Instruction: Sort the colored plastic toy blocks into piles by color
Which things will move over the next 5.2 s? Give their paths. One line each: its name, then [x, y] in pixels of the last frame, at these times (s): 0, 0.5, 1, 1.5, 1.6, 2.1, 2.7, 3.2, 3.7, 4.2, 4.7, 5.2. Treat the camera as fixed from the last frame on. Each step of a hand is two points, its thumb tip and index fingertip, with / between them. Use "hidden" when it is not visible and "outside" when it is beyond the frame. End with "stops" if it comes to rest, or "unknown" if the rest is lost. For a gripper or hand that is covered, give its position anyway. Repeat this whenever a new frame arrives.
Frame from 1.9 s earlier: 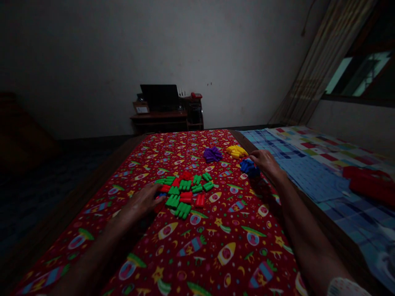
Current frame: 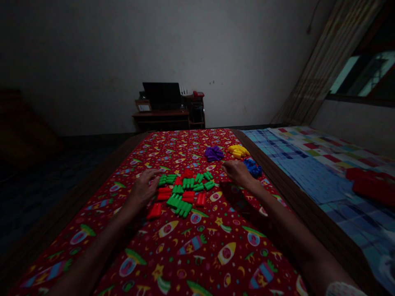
green ribbed toy block: hidden hidden hidden hidden hidden hidden [165, 182] [169, 181] [175, 181] [216, 169] hidden hidden
small green toy block: hidden hidden hidden [202, 193] [202, 193] [202, 193] [201, 191] [214, 169] hidden hidden hidden hidden
left hand: [161, 178]/[164, 175] [166, 178]/[169, 173] [167, 182]/[171, 180] [166, 193]/[161, 192] [167, 190]/[161, 189] [176, 184]/[177, 180] [166, 189]/[167, 181] [166, 185]/[165, 185] [171, 181]/[170, 181] [164, 191]/[158, 193] [180, 183]/[180, 182] [178, 194]/[176, 194]
right hand: [223, 168]/[222, 170] [190, 189]/[190, 176] [185, 186]/[182, 181] [219, 167]/[216, 168] [218, 166]/[215, 165] [201, 173]/[202, 176] [203, 194]/[203, 190] [217, 169]/[216, 168] [187, 188]/[182, 174] [217, 170]/[217, 170] [186, 188]/[184, 187] [218, 173]/[217, 167]

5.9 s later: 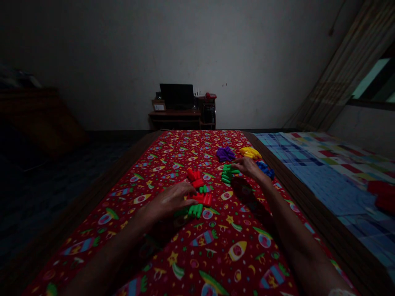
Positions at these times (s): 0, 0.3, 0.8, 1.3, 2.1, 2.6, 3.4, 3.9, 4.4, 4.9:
green ribbed toy block: [195, 210] [197, 210] [201, 191] [232, 162] hidden hidden hidden hidden hidden hidden
green ribbed toy block: [181, 209] [181, 209] [181, 209] [181, 209] [181, 209] [181, 209] [181, 209] [193, 198] [203, 190] [207, 184]
left hand: [195, 201]/[196, 197] [193, 218]/[199, 205] [199, 198]/[202, 187] [178, 194]/[184, 187] [179, 192]/[182, 190] [184, 185]/[189, 180] [187, 187]/[191, 180] [196, 196]/[210, 190] [201, 194]/[202, 191] [200, 190]/[198, 188]
right hand: [231, 165]/[230, 168] [238, 173]/[233, 170] [210, 176]/[214, 183] [235, 164]/[231, 161] [211, 181]/[213, 186] [200, 199]/[191, 189] [205, 182]/[201, 178] [244, 173]/[240, 170] [240, 170]/[237, 168] [213, 184]/[211, 185]

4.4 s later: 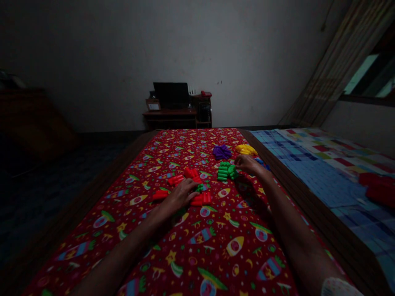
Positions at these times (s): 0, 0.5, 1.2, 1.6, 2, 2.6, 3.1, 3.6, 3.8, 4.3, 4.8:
red ribbed toy block: [206, 198] [206, 198] [206, 198] [206, 198] [206, 198] [210, 202] [213, 205] [213, 206] hidden hidden hidden
left hand: [198, 193]/[199, 190] [197, 189]/[195, 186] [189, 190]/[192, 176] [193, 184]/[195, 174] [174, 172]/[176, 167] [191, 182]/[196, 181] [170, 186]/[177, 184] stops
right hand: [236, 168]/[233, 166] [210, 182]/[208, 184] [213, 169]/[215, 172] [215, 170]/[218, 175] [223, 160]/[221, 161] [194, 196]/[188, 189] [216, 206]/[211, 200] [235, 193]/[232, 187] [212, 215]/[209, 206] [237, 194]/[233, 187] [212, 202]/[208, 196]

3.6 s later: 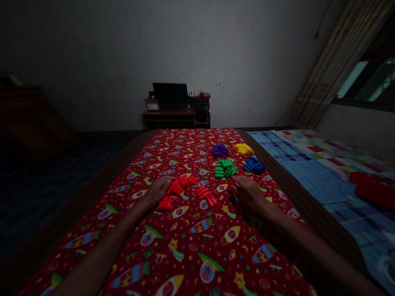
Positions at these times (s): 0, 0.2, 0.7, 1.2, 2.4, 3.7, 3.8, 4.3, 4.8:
left hand: [171, 181]/[176, 181] [171, 181]/[176, 181] [171, 181]/[176, 181] [171, 182]/[176, 181] [175, 185]/[180, 182] [187, 183]/[189, 178] [181, 184]/[182, 179] [174, 192]/[178, 185] [172, 188]/[177, 182]
right hand: [232, 187]/[229, 182] [211, 208]/[207, 200] [234, 188]/[230, 183] [211, 196]/[206, 190] [199, 186]/[192, 179] [225, 184]/[217, 178] [233, 181]/[225, 179] [257, 173]/[255, 176] [254, 178]/[255, 185]

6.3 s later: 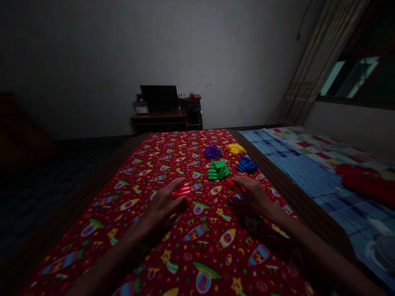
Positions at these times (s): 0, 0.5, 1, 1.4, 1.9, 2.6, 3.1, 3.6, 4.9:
left hand: [186, 196]/[185, 180] [182, 197]/[183, 188] [188, 200]/[188, 192] [182, 210]/[184, 197] [184, 206]/[186, 196] [190, 195]/[191, 197] [183, 193]/[185, 194] [128, 187]/[132, 182] [129, 188]/[131, 184]
right hand: [236, 186]/[228, 182] [226, 197]/[227, 198] [228, 194]/[227, 193] [224, 192]/[220, 193] [229, 189]/[223, 186] [259, 182]/[261, 185] [261, 181]/[263, 186] [269, 159]/[264, 162] [268, 158]/[263, 163]

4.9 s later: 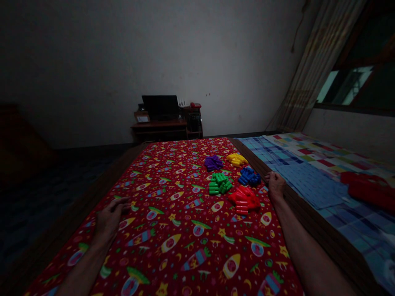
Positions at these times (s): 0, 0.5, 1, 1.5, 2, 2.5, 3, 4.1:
pile of purple blocks: [214, 163] [214, 163] [214, 163] [214, 163] [203, 172] [175, 193] [169, 195] hidden
pile of yellow blocks: [237, 160] [237, 160] [237, 160] [231, 160] [217, 172] [194, 188] [194, 188] hidden
pile of blue blocks: [249, 177] [249, 177] [249, 177] [249, 177] [238, 183] [230, 194] hidden hidden
pile of green blocks: [220, 184] [220, 184] [220, 184] [220, 184] [220, 184] [220, 184] [207, 205] hidden
pile of red blocks: [244, 199] [244, 199] [244, 199] [244, 199] [244, 199] [245, 221] [253, 225] [202, 195]
left hand: [125, 205]/[128, 201] [125, 205]/[128, 201] [127, 202]/[130, 202] [188, 163]/[189, 161] [202, 164]/[204, 162] [170, 184]/[173, 178] [249, 227]/[249, 221] [200, 212]/[203, 202]
right hand: [271, 169]/[266, 175] [271, 168]/[266, 174] [260, 147]/[248, 152] [232, 146]/[225, 152] [208, 156]/[202, 162] [213, 158]/[205, 165] unknown

